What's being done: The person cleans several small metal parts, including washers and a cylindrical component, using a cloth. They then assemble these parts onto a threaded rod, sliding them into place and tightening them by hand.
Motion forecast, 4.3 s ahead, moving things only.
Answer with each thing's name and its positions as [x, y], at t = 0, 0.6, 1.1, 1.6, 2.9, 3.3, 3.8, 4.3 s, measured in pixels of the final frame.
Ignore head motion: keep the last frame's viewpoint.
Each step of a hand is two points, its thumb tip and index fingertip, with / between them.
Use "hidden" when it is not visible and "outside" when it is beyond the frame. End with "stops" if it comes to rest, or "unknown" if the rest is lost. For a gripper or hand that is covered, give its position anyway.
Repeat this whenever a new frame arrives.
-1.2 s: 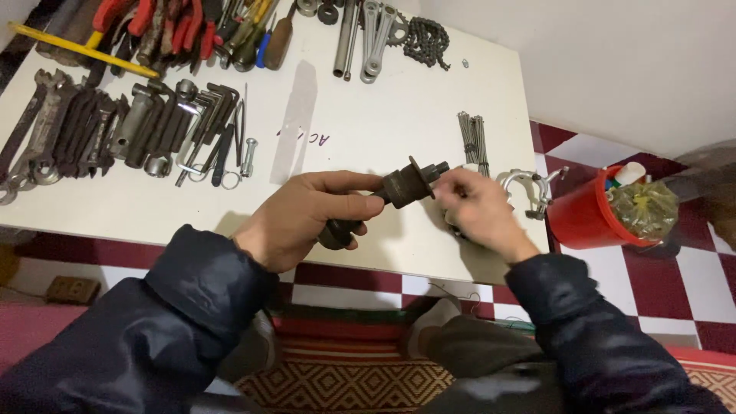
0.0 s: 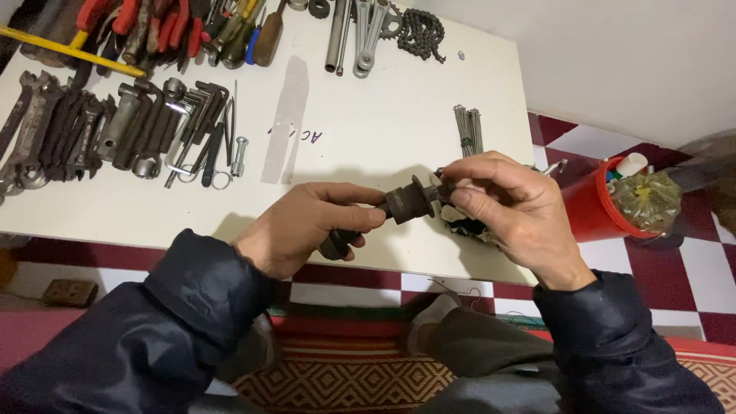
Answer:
dark metal axle with flanged cups: [385, 213] [386, 213] [386, 218] [387, 217] [388, 226] [388, 222] [392, 231] [400, 230]
left hand: [384, 218]/[385, 202] [386, 223]/[382, 199] [388, 228]/[384, 207] [390, 226]/[384, 207] [389, 236]/[378, 225] [388, 230]/[381, 217] [389, 239]/[390, 237] [407, 187]/[393, 212]
right hand: [452, 192]/[446, 171] [450, 186]/[438, 195] [453, 205]/[439, 190] [454, 209]/[432, 192] [443, 199]/[433, 228] [446, 209]/[432, 207] [432, 248]/[418, 182] [407, 242]/[396, 238]

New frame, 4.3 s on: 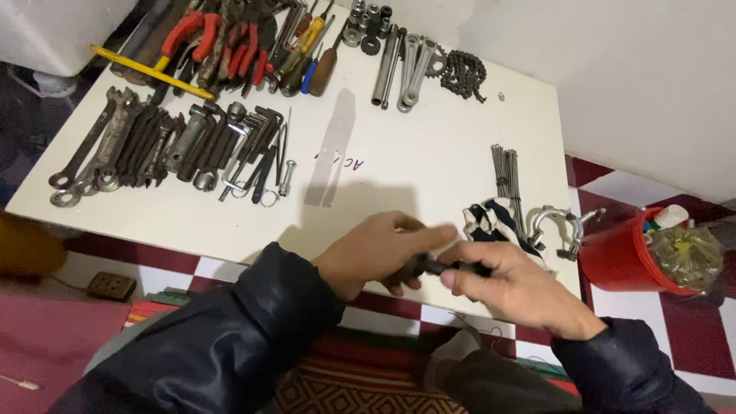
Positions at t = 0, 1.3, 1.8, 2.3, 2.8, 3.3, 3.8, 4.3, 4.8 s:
dark metal axle with flanged cups: [443, 268] [456, 53] [443, 54] [446, 45] stops
black and white cloth: [497, 227] [497, 227] [497, 227] [497, 227] [492, 189] [490, 205] [462, 226] [469, 245] [471, 245]
right hand: [445, 279]/[433, 273] [457, 48]/[463, 59] [434, 53]/[448, 66] [449, 51]/[457, 54] [487, 210]/[512, 178] [503, 219]/[507, 201] [493, 244]/[496, 246] [520, 220]/[529, 203] [560, 230]/[570, 225]

